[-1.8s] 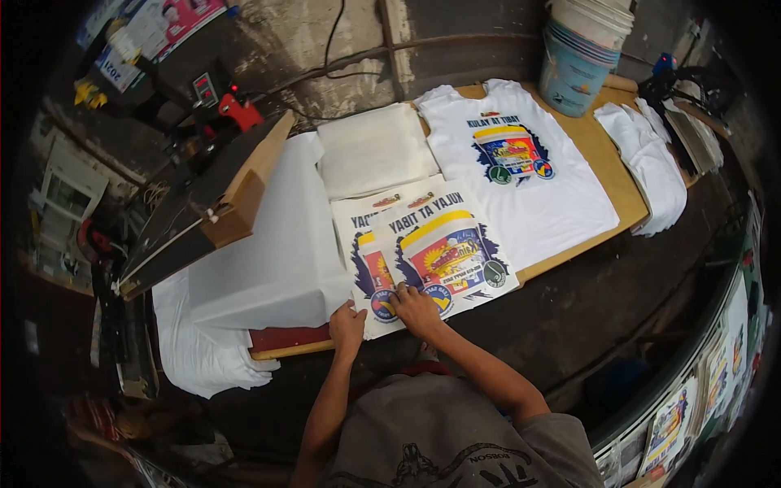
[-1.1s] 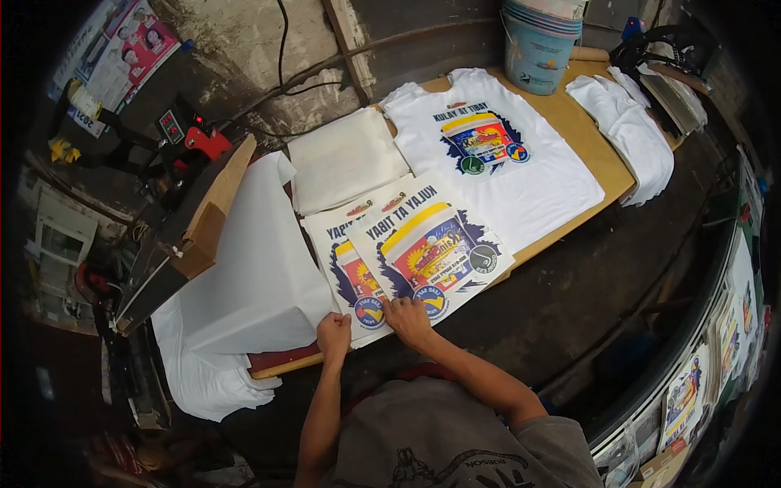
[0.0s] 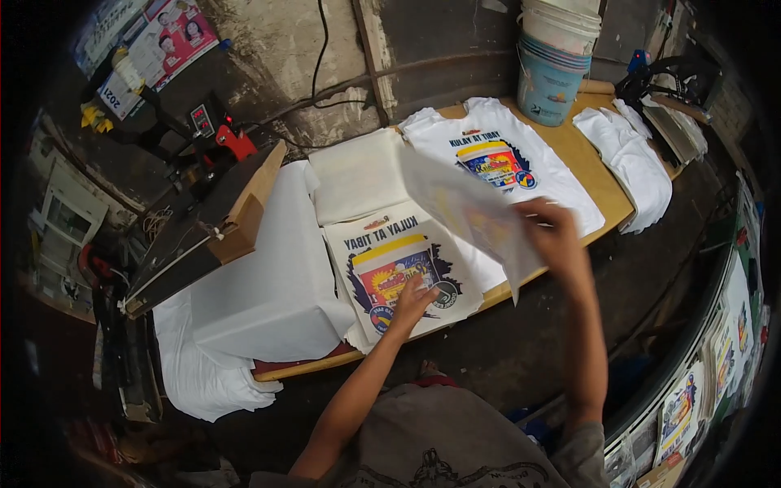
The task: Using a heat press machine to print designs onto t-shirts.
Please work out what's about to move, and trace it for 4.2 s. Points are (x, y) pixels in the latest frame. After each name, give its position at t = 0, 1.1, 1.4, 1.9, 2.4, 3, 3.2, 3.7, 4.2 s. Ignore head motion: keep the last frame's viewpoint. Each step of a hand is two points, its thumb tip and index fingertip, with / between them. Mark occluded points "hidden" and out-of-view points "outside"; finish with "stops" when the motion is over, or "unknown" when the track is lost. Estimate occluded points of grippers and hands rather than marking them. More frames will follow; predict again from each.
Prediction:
printed transfer paper sheet: (470, 213) (486, 320) (414, 301) (228, 328) (225, 297) (234, 286) (210, 303) stops
left hand: (436, 292)/(424, 277) (442, 320)/(448, 287) (363, 319)/(368, 278) (211, 343)/(207, 319) (207, 301)/(201, 280) (212, 290)/(206, 268) (243, 331)/(233, 307) (259, 341)/(244, 314) (258, 341)/(243, 312)
right hand: (525, 229)/(516, 215) (546, 364)/(549, 348) (513, 357)/(517, 339) (317, 327)/(313, 301) (302, 278)/(299, 253) (298, 259)/(295, 239) (282, 315)/(271, 294) (280, 333)/(269, 308) (280, 332)/(271, 307)

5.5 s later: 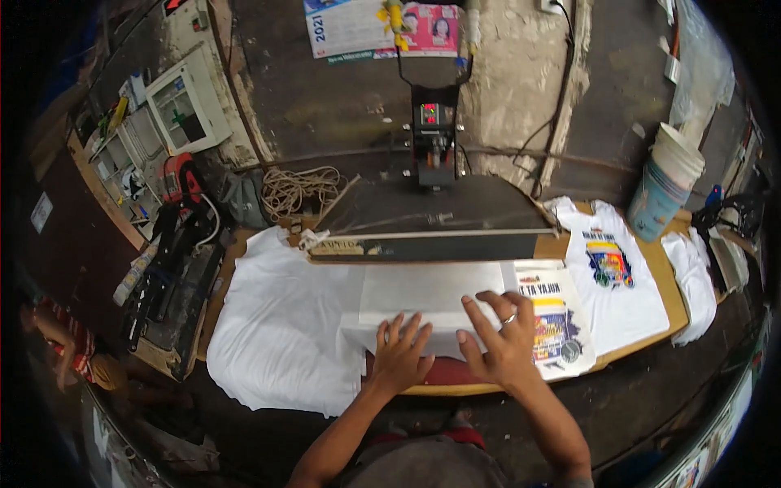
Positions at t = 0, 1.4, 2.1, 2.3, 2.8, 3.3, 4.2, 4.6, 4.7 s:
black heat press lid with handle: (433, 215) (422, 248) (416, 244) (424, 244) (427, 242) (433, 250) stops
left hand: (430, 357)/(427, 327) (439, 359)/(427, 335) (460, 241)/(458, 227) (454, 262)/(455, 237) (457, 262)/(453, 245) (417, 236)/(427, 244) (361, 215)/(357, 223) stops
right hand: (466, 327)/(468, 297) (419, 59)/(440, 65) (426, 271)/(433, 255) (429, 287)/(436, 274) (421, 275)/(425, 265) (433, 320)/(435, 293) (592, 419)/(590, 419) (582, 420)/(582, 419) (583, 421)/(580, 418)

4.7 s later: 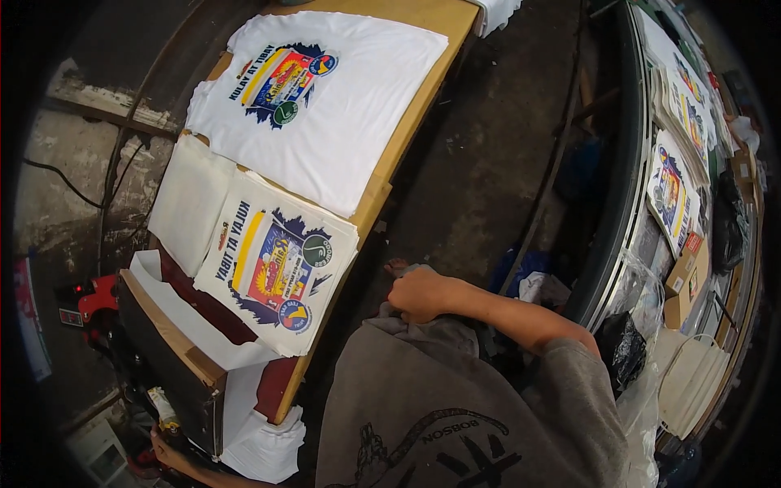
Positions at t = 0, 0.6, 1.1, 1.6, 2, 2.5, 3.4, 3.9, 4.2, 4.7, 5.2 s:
left hand: (151, 434)/(153, 424) (153, 433)/(154, 424) (156, 430)/(158, 422) (297, 418)/(299, 414) (364, 386)/(364, 375) (370, 383)/(368, 374) (374, 403)/(376, 394) (364, 396)/(362, 383) (357, 422)/(357, 415) (342, 460)/(341, 454) (318, 461)/(317, 458)
right hand: (411, 316)/(410, 306) (397, 317)/(395, 311) (390, 320)/(386, 311) (399, 317)/(397, 311) (410, 303)/(404, 296) (400, 295)/(399, 296) (390, 294)/(386, 288) (371, 301)/(368, 297) (361, 337)/(358, 332) (346, 403)/(344, 399) (332, 410)/(327, 405)

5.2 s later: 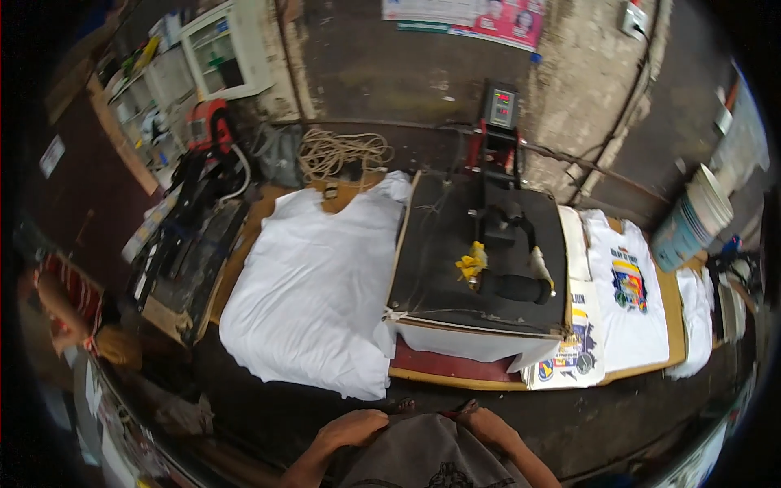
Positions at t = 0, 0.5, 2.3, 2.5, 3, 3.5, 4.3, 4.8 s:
left hand: (379, 434)/(381, 431) (365, 425)/(371, 422) unknown
right hand: (465, 429)/(459, 421) (472, 400)/(474, 398) (485, 270)/(492, 278) (480, 270)/(487, 276) (485, 277)/(494, 278) (495, 293)/(501, 276) (503, 301)/(507, 286) (504, 303)/(505, 295)

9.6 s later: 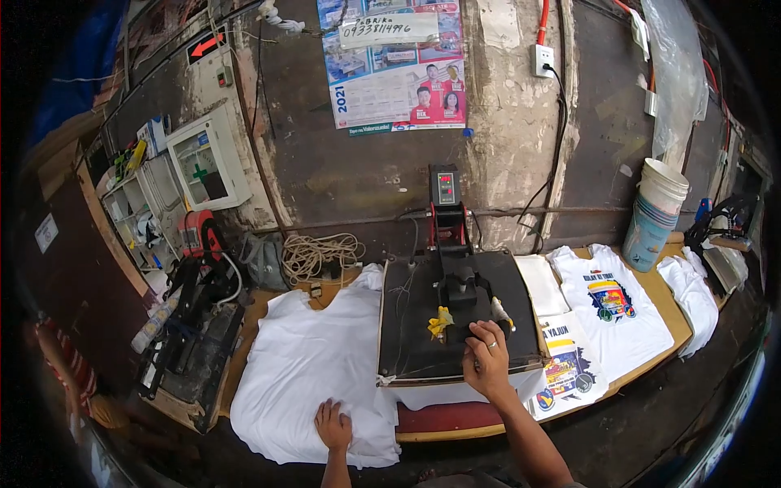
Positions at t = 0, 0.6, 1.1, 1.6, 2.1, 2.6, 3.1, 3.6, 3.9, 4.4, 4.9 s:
left hand: (343, 417)/(339, 406) (341, 419)/(339, 406) (341, 419)/(339, 406) (341, 420)/(339, 406) (341, 420)/(339, 407) (340, 420)/(338, 407) (340, 420)/(339, 407) (338, 419)/(336, 406) (339, 426)/(332, 414) (354, 430)/(344, 427) (350, 425)/(345, 422)

